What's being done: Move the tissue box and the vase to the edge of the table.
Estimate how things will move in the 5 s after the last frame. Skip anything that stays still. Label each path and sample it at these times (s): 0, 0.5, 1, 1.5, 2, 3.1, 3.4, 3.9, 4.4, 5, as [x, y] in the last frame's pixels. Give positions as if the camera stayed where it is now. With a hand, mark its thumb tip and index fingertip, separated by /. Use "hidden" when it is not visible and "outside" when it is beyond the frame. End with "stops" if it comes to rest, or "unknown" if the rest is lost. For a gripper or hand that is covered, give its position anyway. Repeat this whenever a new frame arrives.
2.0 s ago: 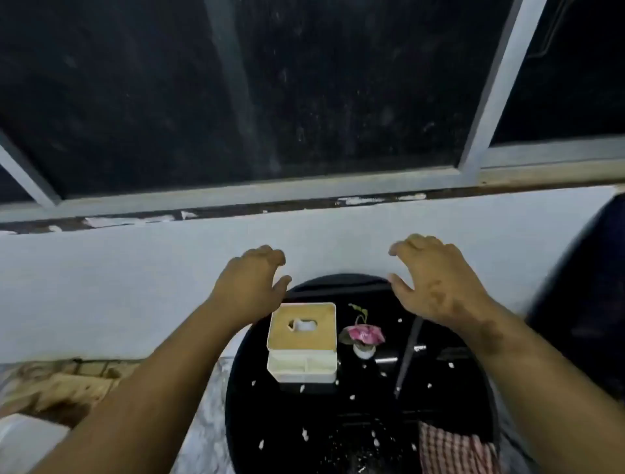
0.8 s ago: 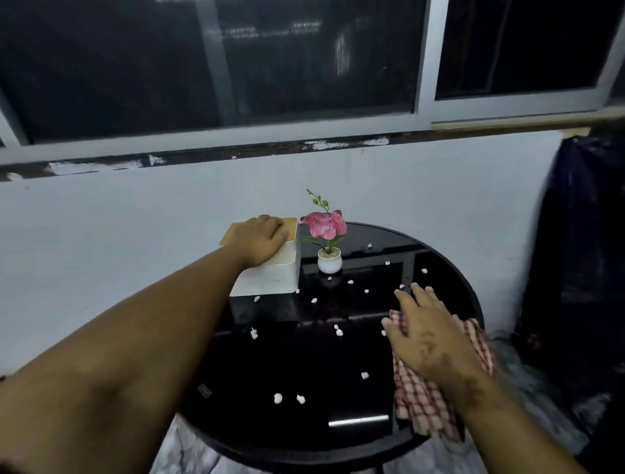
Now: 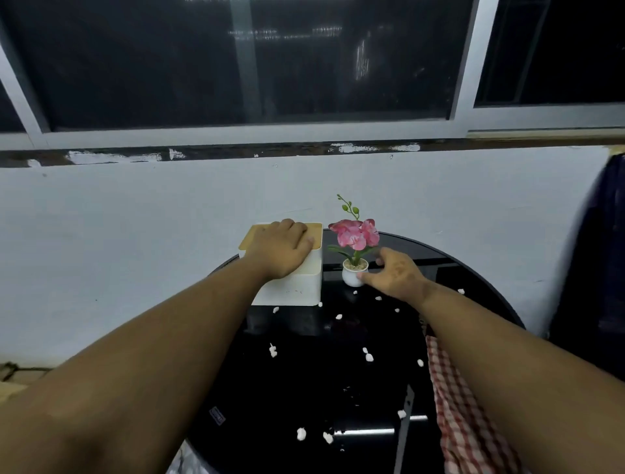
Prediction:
white tissue box with wooden lid: [289, 270] [289, 270] [289, 270] [289, 270] [289, 270] [283, 263] [291, 254] [324, 218] [335, 220] [333, 219]
small white vase with pink orchid: [355, 254] [353, 255] [384, 216] [392, 217] stops
left hand: [308, 235]/[302, 232] [308, 235]/[302, 232] [308, 235]/[304, 233] [308, 236]/[304, 233] [308, 236]/[304, 232] [269, 283]/[260, 254] [277, 271]/[269, 244] [310, 232]/[309, 210] [324, 231]/[325, 212] [312, 232]/[296, 222]
right hand: [358, 277]/[372, 260] [349, 277]/[352, 270] [375, 233]/[380, 233] [384, 234]/[389, 232] [389, 232]/[399, 233] [284, 290]/[303, 244] [288, 278]/[311, 233] [321, 234]/[346, 202] [328, 233]/[356, 204] [346, 233]/[366, 215]

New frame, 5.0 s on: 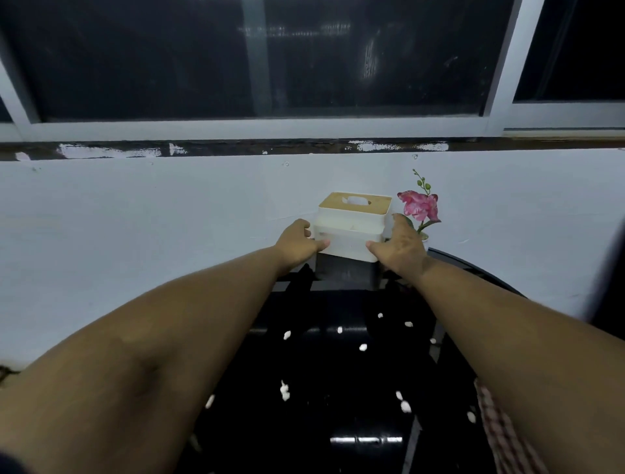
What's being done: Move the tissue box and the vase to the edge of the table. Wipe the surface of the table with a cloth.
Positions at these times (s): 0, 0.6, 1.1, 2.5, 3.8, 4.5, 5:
red and white checkered cloth: [508, 435] [545, 448] [544, 417] [522, 370] [553, 398] [503, 405] [476, 315]
left hand: [328, 241]/[310, 228] [292, 461]/[303, 420] [302, 449]/[315, 413] [356, 422]/[358, 380] stops
right hand: [368, 244]/[390, 223] [493, 454]/[488, 396] [512, 418]/[495, 366] [477, 355]/[467, 317] [514, 377]/[502, 333] [462, 399]/[441, 346] [442, 304]/[441, 279]

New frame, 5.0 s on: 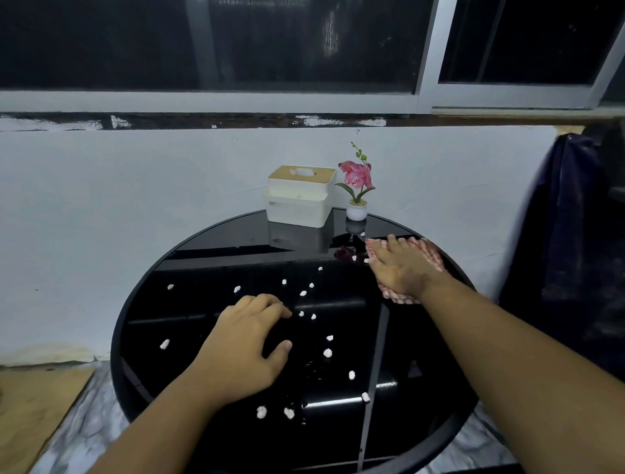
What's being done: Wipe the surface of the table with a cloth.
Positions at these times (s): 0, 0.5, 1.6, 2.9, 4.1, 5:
red and white checkered cloth: [405, 268] [436, 271] [405, 260] [284, 295] [230, 292] [215, 284]
bunch of small white crumbs: [313, 316] [313, 316] [313, 316] [283, 341] [230, 339] [230, 339]
left hand: [291, 343]/[294, 314] [291, 341]/[293, 303] [276, 349]/[274, 314] [162, 310]/[162, 291] [149, 316]/[147, 298] [151, 322]/[145, 306]
right hand: [371, 256]/[373, 237] [406, 255]/[408, 242] [376, 249]/[371, 232] [253, 297]/[235, 275] [199, 299]/[176, 284] [180, 288]/[162, 273]

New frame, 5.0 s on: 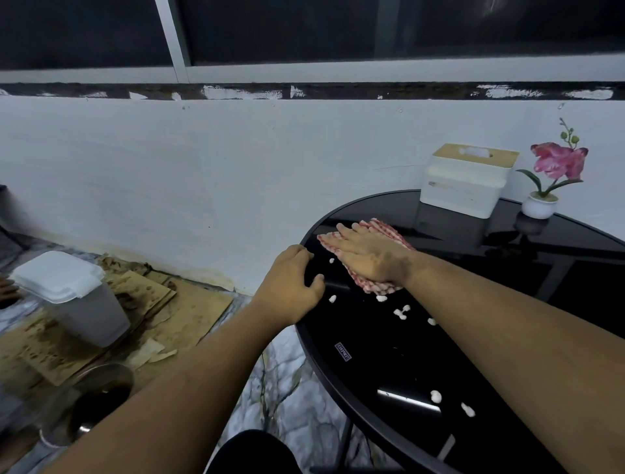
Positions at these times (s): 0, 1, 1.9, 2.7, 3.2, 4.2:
red and white checkered cloth: [369, 255] [367, 251] [355, 244] [344, 234] [355, 254] [363, 274]
left hand: [323, 275]/[313, 260] [322, 275]/[313, 257] [315, 262]/[309, 257] [356, 239]/[362, 218] [370, 260]/[377, 234] [384, 283]/[390, 250]
right hand: [340, 252]/[324, 234] [341, 244]/[330, 225] [350, 223]/[361, 207] [414, 251]/[421, 231] [429, 249]/[435, 231] [542, 271]/[529, 260]

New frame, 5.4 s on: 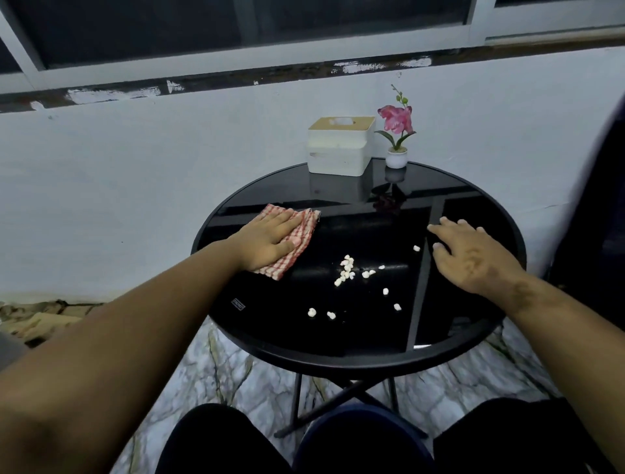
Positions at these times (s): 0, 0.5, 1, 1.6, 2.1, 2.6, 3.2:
red and white checkered cloth: [279, 239] [319, 257] [346, 220] [357, 243] [400, 207] [390, 243] [430, 229]
bunch of small white crumbs: [352, 275] [352, 275] [352, 275] [349, 296] [360, 298] [360, 298] hidden
left hand: [295, 242]/[299, 215] [334, 260]/[341, 227] [367, 218]/[361, 195] [380, 243]/[377, 213] [427, 203]/[413, 182] [421, 241]/[411, 212] [464, 227]/[445, 201]
right hand: [437, 245]/[430, 224] [440, 243]/[434, 222] [443, 258]/[442, 235] [457, 266]/[458, 241] [458, 268]/[462, 243] [460, 270]/[461, 244] [471, 261]/[474, 235]

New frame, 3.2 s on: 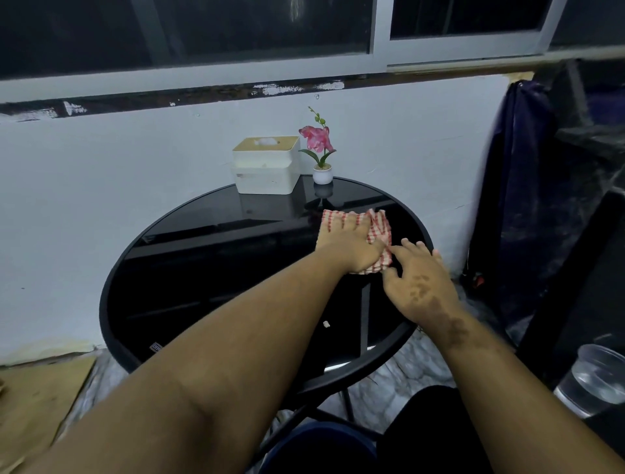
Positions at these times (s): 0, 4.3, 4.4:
left hand: [382, 236]/[365, 213] [185, 327]/[201, 287] [185, 327]/[201, 287]

